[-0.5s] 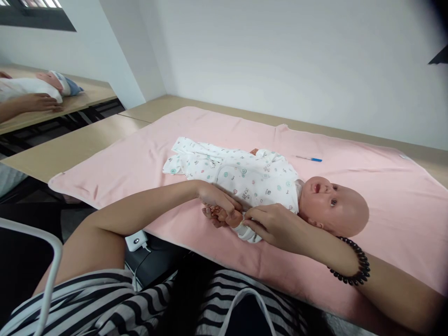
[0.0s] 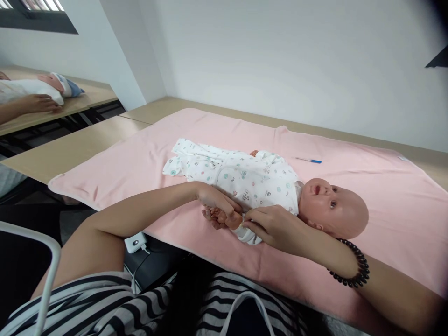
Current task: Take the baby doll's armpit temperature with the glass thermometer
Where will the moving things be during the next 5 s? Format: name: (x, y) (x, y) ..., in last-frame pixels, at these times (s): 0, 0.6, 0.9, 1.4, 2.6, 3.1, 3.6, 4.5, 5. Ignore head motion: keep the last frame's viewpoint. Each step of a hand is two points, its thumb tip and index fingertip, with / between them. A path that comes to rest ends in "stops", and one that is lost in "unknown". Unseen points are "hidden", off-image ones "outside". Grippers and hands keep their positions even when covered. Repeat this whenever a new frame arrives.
glass thermometer with blue end: (309, 161) (309, 161) (309, 161) (309, 161) (309, 161) (309, 161) (308, 159) (337, 117) (425, 68)
left hand: (234, 224)/(234, 223) (233, 224)/(231, 221) (233, 224)/(231, 221) (233, 225)/(232, 222) (219, 225)/(226, 215) (258, 221)/(251, 204) unknown
right hand: (246, 223)/(249, 228) (245, 223)/(248, 227) (246, 223)/(250, 228) (245, 223)/(248, 227) (333, 165)/(330, 158) (317, 158)/(314, 153) (320, 166)/(317, 164) (378, 109)/(378, 109) outside

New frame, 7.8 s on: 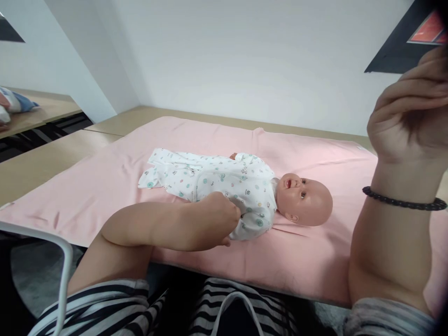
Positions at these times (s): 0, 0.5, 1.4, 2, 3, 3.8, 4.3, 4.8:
glass thermometer with blue end: (335, 89) (357, 73) (284, 148) (277, 164) (282, 169) stops
white patterned baby onesie: (219, 182) (220, 182) (221, 198) (221, 200) (222, 197) (222, 196) stops
left hand: (230, 243)/(226, 224) (232, 243)/(229, 222) (267, 190)/(261, 184) (259, 179)/(260, 183) (265, 175)/(266, 183) (263, 176)/(259, 187) (244, 178)/(242, 180) (242, 179)/(237, 182)
right hand: (436, 61)/(435, 64) (367, 97)/(372, 97) (298, 149)/(300, 148) (288, 170)/(289, 168) (277, 183)/(281, 184) (279, 178)/(279, 183) (276, 175)/(269, 177) (275, 175)/(268, 177)

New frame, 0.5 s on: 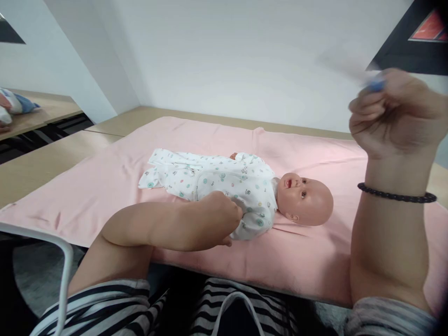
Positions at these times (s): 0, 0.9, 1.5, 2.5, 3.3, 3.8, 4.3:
glass thermometer with blue end: (357, 72) (284, 148) (277, 164) (282, 168) stops
white patterned baby onesie: (220, 182) (220, 198) (221, 200) (222, 197) (222, 196) stops
left hand: (232, 243)/(229, 222) (267, 190)/(260, 183) (259, 179)/(260, 183) (265, 174)/(265, 182) (263, 176)/(259, 186) (244, 178)/(242, 179) (242, 179)/(237, 181)
right hand: (367, 96)/(371, 96) (297, 149)/(300, 147) (288, 170)/(289, 167) (277, 182)/(281, 184) (279, 178)/(279, 183) (276, 174)/(269, 176) (275, 175)/(268, 177)

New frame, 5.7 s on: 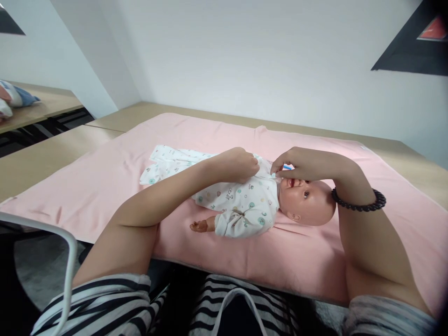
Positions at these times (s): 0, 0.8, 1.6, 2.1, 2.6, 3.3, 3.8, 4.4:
left hand: (244, 168)/(241, 174) (220, 172)/(226, 168) (225, 168)/(219, 171) (226, 156)/(221, 169) (224, 157)/(223, 170) (225, 170)/(219, 177) (218, 180)/(218, 172) (227, 138)/(225, 128)
right hand: (281, 175)/(273, 178) (261, 166)/(257, 165) (235, 173)/(228, 170) (234, 172)/(239, 171) unknown

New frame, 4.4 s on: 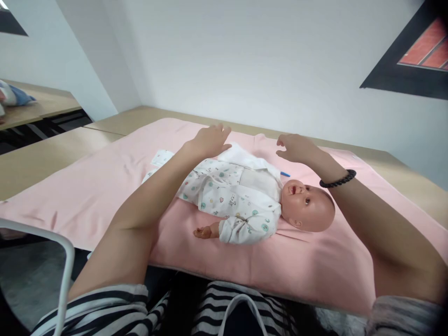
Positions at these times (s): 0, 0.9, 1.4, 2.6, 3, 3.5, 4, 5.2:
glass thermometer with blue end: (281, 173) (281, 173) (281, 173) (268, 170) (263, 174) (260, 173) (262, 173) hidden
left hand: (230, 145)/(228, 135) (210, 197)/(209, 197) (246, 173)/(243, 170) (256, 182)/(254, 180) (256, 182)/(255, 180) (255, 183)/(257, 177) (250, 158)/(242, 160) (243, 165)/(245, 159)
right hand: (279, 152)/(278, 148) (289, 221)/(292, 230) (295, 157)/(300, 164) (281, 172)/(277, 170) (285, 176)/(276, 176) (283, 176)/(272, 175) (280, 162)/(272, 160) (276, 176)/(263, 171)

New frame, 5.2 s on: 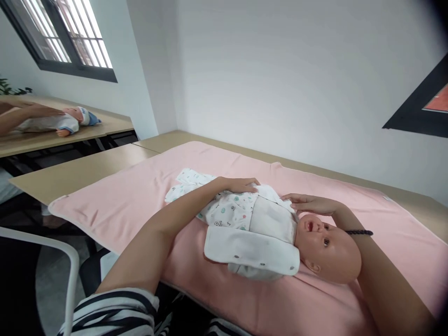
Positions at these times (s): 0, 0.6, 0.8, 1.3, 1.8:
left hand: (259, 191)/(261, 186) (252, 187)/(252, 187) (248, 178)/(248, 179) (245, 170)/(244, 171) (238, 185)/(238, 186)
right hand: (293, 207)/(278, 200) (295, 210)/(277, 196) (295, 210)/(279, 194) (300, 206)/(282, 192) (302, 216)/(281, 205)

